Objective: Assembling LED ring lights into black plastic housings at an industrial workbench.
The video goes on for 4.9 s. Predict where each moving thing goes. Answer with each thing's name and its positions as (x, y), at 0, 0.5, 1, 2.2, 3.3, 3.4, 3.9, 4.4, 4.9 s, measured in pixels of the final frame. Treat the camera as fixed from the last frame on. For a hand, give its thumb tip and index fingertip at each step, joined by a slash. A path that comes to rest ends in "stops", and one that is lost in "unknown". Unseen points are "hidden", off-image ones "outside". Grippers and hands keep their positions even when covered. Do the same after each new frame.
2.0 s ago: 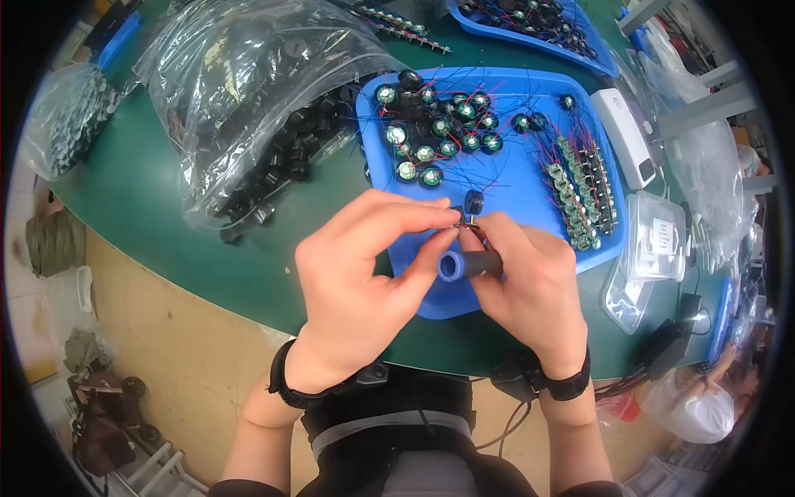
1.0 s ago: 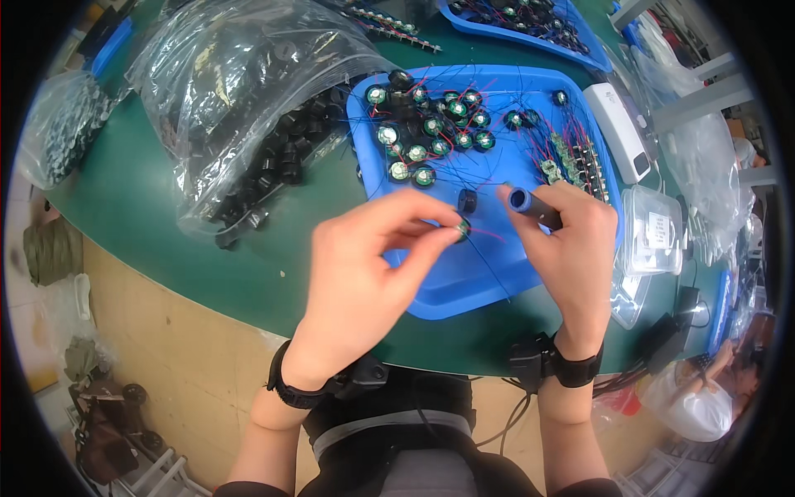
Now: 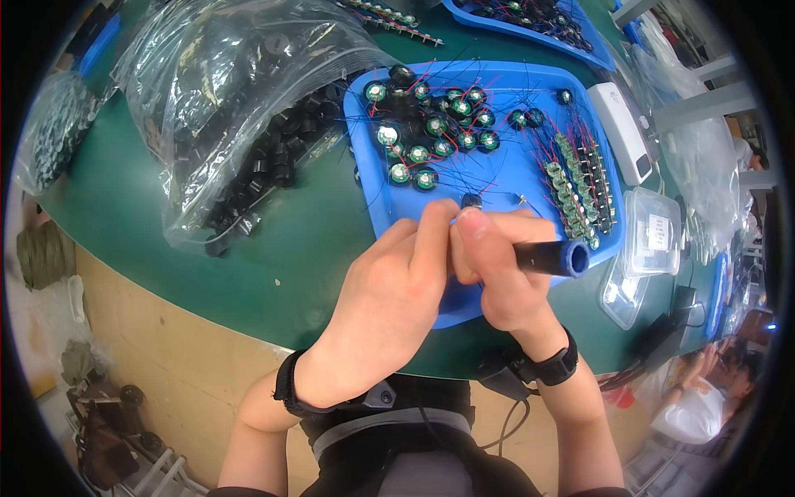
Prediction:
black pressing tool with blue end: (528, 256) (628, 204) (545, 194) (591, 316) (562, 361) (561, 361) (602, 314) (573, 346) (553, 381)
small round green LED board: (522, 200) (522, 200) (521, 201) (500, 250) (484, 265) (484, 263) (490, 260) (463, 271) (476, 284)
black round housing: hidden hidden hidden (470, 269) (465, 267) (466, 267) (468, 273) (455, 277) (466, 290)
left hand: (435, 260)/(451, 216) (449, 260)/(452, 241) (319, 163)/(310, 131) (461, 291)/(454, 241) (465, 291)/(465, 234) (466, 293)/(466, 236) (463, 301)/(460, 245) (457, 303)/(449, 249) (460, 312)/(456, 263)
right hand: (451, 227)/(457, 264) (626, 152)/(609, 189) (534, 207)/(539, 194) (498, 259)/(519, 250) (496, 271)/(507, 259) (495, 271)/(507, 260) (499, 264)/(503, 257) (493, 279)/(488, 267) (494, 302)/(499, 285)

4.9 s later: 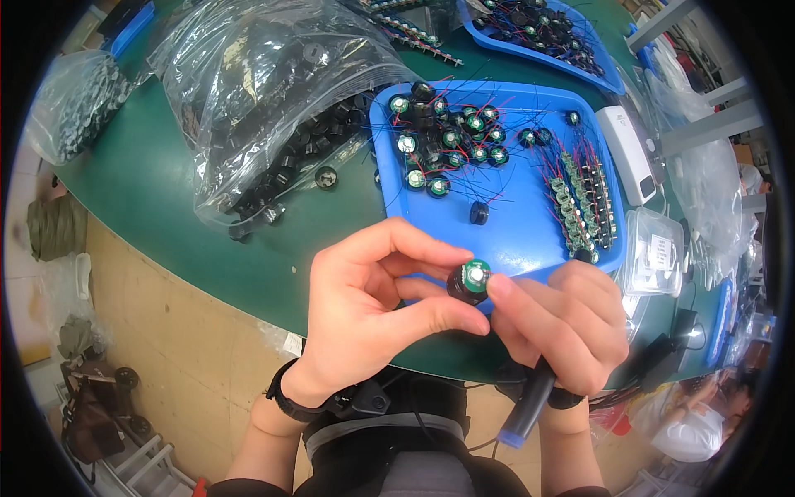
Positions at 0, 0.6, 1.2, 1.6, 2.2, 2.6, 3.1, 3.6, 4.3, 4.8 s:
black pressing tool with blue end: (544, 373) (573, 351) (593, 331) (591, 330) (576, 358) (523, 350) (587, 255) (532, 256) (612, 224) (649, 229)
small round green LED board: (476, 276) (481, 292) (502, 302) (505, 306) (492, 306) (451, 258) hidden hidden (460, 257) (503, 106)
black round housing: (467, 282) (469, 291) (493, 305) (496, 313) (486, 311) (449, 261) hidden hidden (457, 254) (489, 105)
left hand: (460, 303)/(459, 256) (463, 317)/(461, 264) (494, 351)/(468, 277) (497, 363)/(470, 285) (490, 357)/(464, 282) (447, 279)/(448, 240) (467, 271)/(469, 257) (447, 267)/(458, 231) (451, 266)/(462, 239) (494, 128)/(485, 107)
right hand: (493, 297)/(496, 275) (492, 306)/(491, 292) (505, 308)/(513, 300) (503, 312)/(514, 303) (494, 311)/(501, 300) (488, 289)/(476, 273) (580, 210)/(560, 258) (483, 213)/(469, 265) (642, 174)/(624, 230) (653, 183)/(628, 222)

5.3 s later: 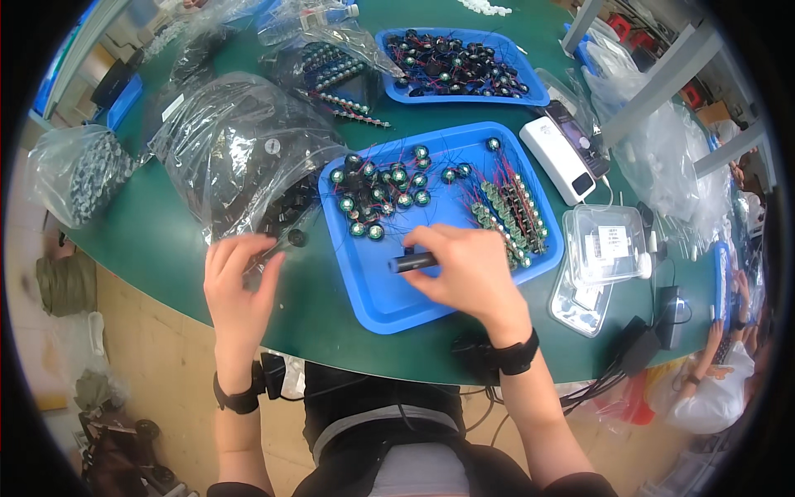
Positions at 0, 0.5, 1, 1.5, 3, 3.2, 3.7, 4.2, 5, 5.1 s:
black pressing tool with blue end: (429, 260) (479, 180) (357, 76) (357, 91) (532, 189) (536, 211) (428, 267) (402, 280) (446, 301) (451, 307)
black round housing: (297, 237) (297, 237) (297, 237) (297, 237) hidden hidden (352, 259) (349, 260) (374, 270) (378, 275)
strip of wired green LED boards: (491, 226) (491, 226) (491, 226) (491, 226) (491, 226) (478, 242) (414, 263) (386, 270) (409, 269) (412, 273)
strip of green LED boards: (363, 118) (363, 118) (363, 118) (350, 135) (462, 134) stops
left hand: (277, 261)/(269, 244) (280, 258)/(279, 241) (281, 255)/(268, 226) (284, 256)/(272, 231) (286, 253)/(285, 233) (286, 261)/(279, 234) (348, 271)/(354, 235) (359, 276)/(351, 238) (384, 290)/(357, 243) (386, 296)/(354, 242)
right hand: (416, 265)/(417, 246) (460, 198)/(468, 182) (356, 100)/(364, 95) (358, 107)/(373, 97) (527, 205)/(554, 155) (512, 215)/(551, 127) (417, 280)/(419, 207) (412, 285)/(397, 266) (408, 277)/(387, 253) (413, 280)/(389, 258)

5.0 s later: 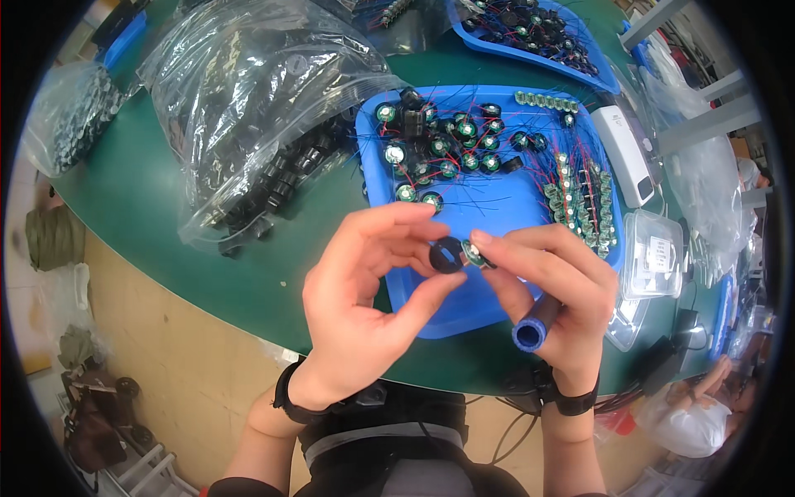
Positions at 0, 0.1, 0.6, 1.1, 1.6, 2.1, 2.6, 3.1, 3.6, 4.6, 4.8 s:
black pressing tool with blue end: (544, 313) (549, 322) (545, 334) (496, 300) (523, 240) (580, 237) (489, 294) (510, 242) (520, 225) (545, 213) (546, 219)
black round housing: (447, 255) (458, 264) (460, 281) (446, 243) (448, 245) (450, 263) (447, 263) (445, 264) (442, 264) hidden hidden
strip of wired green LED boards: (491, 258) (495, 264) (510, 266) (475, 252) (486, 236) (501, 212) (501, 212) hidden hidden (515, 180) (513, 183)
left hand: (451, 282)/(430, 213) (457, 292)/(430, 211) (449, 306)/(439, 237) (447, 264)/(446, 220) (447, 260)/(458, 239) (436, 275)/(447, 248) (427, 269)/(442, 211) (432, 265)/(440, 199) (439, 272)/(447, 214) (265, 203)/(261, 187) (267, 205)/(265, 187)
right hand: (486, 269)/(480, 236) (491, 274)/(481, 243) (504, 290)/(477, 264) (472, 265)/(472, 234) (517, 242)/(515, 205) (552, 175)/(559, 257) (418, 266)/(423, 274) (461, 216)/(457, 264) (514, 166)/(519, 229) (523, 219)/(527, 196) (523, 220)/(525, 191)

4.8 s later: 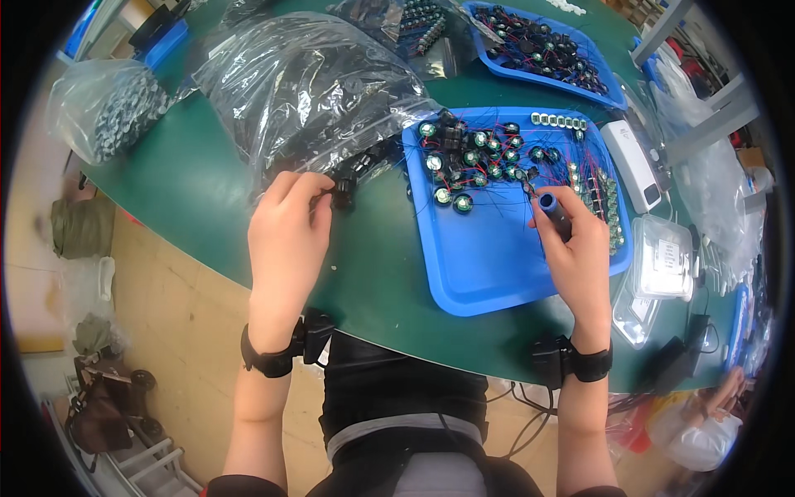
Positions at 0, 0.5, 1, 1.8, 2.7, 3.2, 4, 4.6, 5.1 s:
black pressing tool with blue end: (559, 220) (587, 243) (573, 255) (566, 269) (512, 286) (516, 251) (530, 245) (545, 240) (525, 242)
black round housing: (325, 194) (475, 230) (488, 255) (481, 264) (468, 245) (476, 233) hidden hidden hidden
strip of wired green LED boards: (530, 189) (521, 231) (520, 267) (507, 271) (489, 251) (516, 218) (542, 200) stops
left hand: (323, 201)/(323, 185) (470, 249)/(476, 203) (492, 277)/(477, 209) (479, 287)/(465, 240) (470, 260)/(463, 230) (472, 248)/(471, 232) (469, 270)/(479, 216) (471, 269)/(480, 204) (471, 272)/(481, 203)
right hand: (539, 221)/(540, 196) (534, 243)/(522, 229) (528, 262)/(511, 259) (517, 266)/(508, 261) (486, 264)/(503, 260) (507, 227)/(526, 229) (481, 222)/(481, 261) (508, 204)/(523, 259) (489, 214)/(489, 260)

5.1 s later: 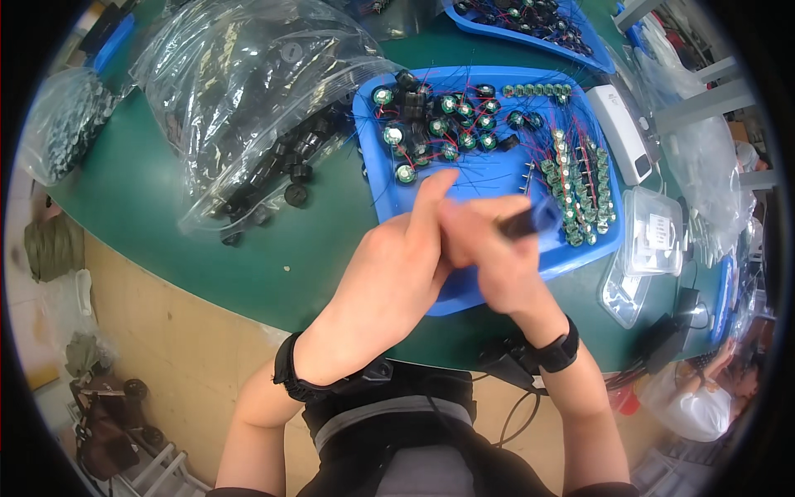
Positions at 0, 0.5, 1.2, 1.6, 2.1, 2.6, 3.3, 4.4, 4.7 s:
black pressing tool with blue end: (507, 229) (516, 227) (524, 164) (566, 182) (555, 305) (559, 334) (504, 306) (520, 198) (479, 223)
black round housing: (296, 194) (296, 194) (293, 196) (291, 197) (445, 256) (453, 275) (420, 238) (439, 235) hidden
strip of wired green LED boards: (528, 178) (528, 178) (515, 177) (510, 163) (473, 235) (491, 251) (444, 235) hidden hidden
left hand: (443, 258)/(450, 179) (443, 254)/(451, 182) (370, 131)/(370, 94) (291, 205)/(289, 176) (429, 277)/(418, 219) (428, 304)/(448, 232) (415, 252)/(423, 211) (429, 245)/(437, 211) (419, 243)/(423, 189)
right hand: (461, 196)/(463, 249) (452, 205)/(456, 249) (514, 189)/(529, 170) (532, 191)/(542, 180) (499, 246)/(484, 222) (507, 267)/(489, 245) (462, 259)/(446, 217) (463, 164)/(470, 226) (408, 203)/(415, 234)

